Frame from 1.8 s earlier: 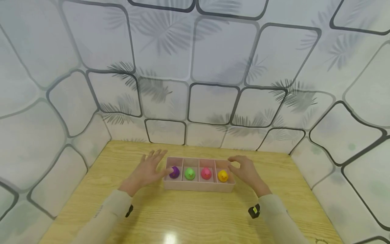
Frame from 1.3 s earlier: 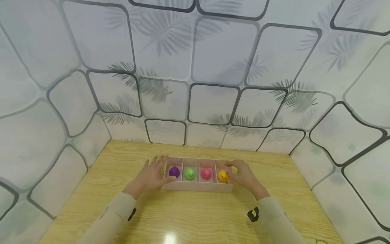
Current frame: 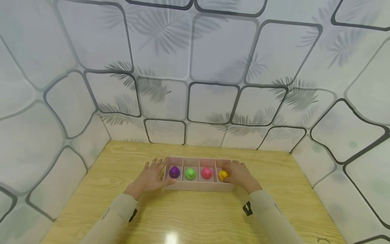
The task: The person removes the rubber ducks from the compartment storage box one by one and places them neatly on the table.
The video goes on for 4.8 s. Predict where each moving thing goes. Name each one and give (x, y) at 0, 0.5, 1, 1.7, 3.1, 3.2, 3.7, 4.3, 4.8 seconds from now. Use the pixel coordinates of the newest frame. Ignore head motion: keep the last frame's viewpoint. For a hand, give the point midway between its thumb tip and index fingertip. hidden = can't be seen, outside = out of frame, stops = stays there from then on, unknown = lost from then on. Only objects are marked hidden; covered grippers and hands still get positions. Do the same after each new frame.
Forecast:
yellow rubber duck: (223, 176) (222, 175) (223, 175) (224, 170) (235, 165) (236, 165) (241, 166) (244, 171) (245, 173)
right hand: (222, 175) (221, 175) (221, 175) (223, 169) (234, 165) (236, 165) (241, 166) (244, 170) (245, 173)

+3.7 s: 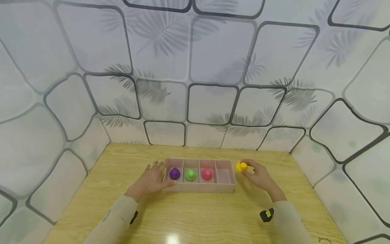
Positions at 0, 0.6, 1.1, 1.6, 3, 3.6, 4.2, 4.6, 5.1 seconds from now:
yellow rubber duck: (241, 167) (244, 171) stops
right hand: (241, 166) (244, 170) (245, 173) (245, 172) (245, 173) (239, 162) (229, 160) (220, 163) (212, 168)

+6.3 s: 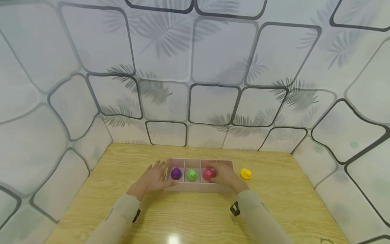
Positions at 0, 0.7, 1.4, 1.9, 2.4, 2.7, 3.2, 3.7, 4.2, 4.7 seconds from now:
pink rubber duck: (208, 174) (207, 175) (207, 174) (209, 170) (209, 168) (211, 167) (213, 167) (219, 165) (227, 165) (237, 165)
right hand: (207, 173) (206, 174) (206, 174) (206, 169) (208, 170) (210, 169) (211, 168) (218, 166) (227, 165) (237, 164)

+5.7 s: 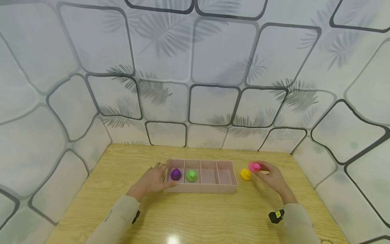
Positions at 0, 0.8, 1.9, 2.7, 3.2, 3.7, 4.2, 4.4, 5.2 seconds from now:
right hand: (254, 166) (258, 172) (256, 174) (255, 171) (249, 163) (238, 161) (223, 163) (218, 164) (200, 169)

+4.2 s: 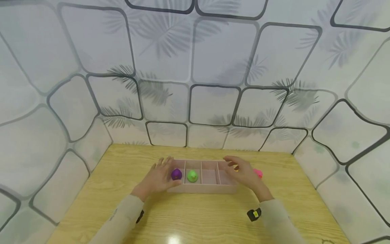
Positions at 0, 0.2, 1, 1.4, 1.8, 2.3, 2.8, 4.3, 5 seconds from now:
right hand: (224, 163) (219, 164) (200, 169) (195, 173) (193, 174) (192, 174) (191, 175) (189, 176) (191, 171)

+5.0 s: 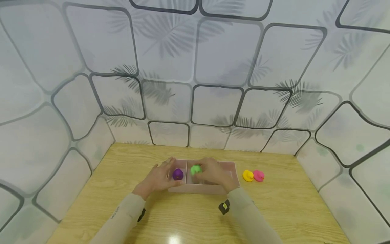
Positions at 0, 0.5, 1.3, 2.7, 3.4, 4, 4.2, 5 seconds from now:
green rubber duck: (196, 170) (201, 164) (213, 163) (235, 162) (251, 163) (263, 165) (265, 166) (274, 170)
right hand: (193, 171) (198, 165) (210, 163) (233, 163) (250, 162) (261, 163) (264, 165) (272, 168)

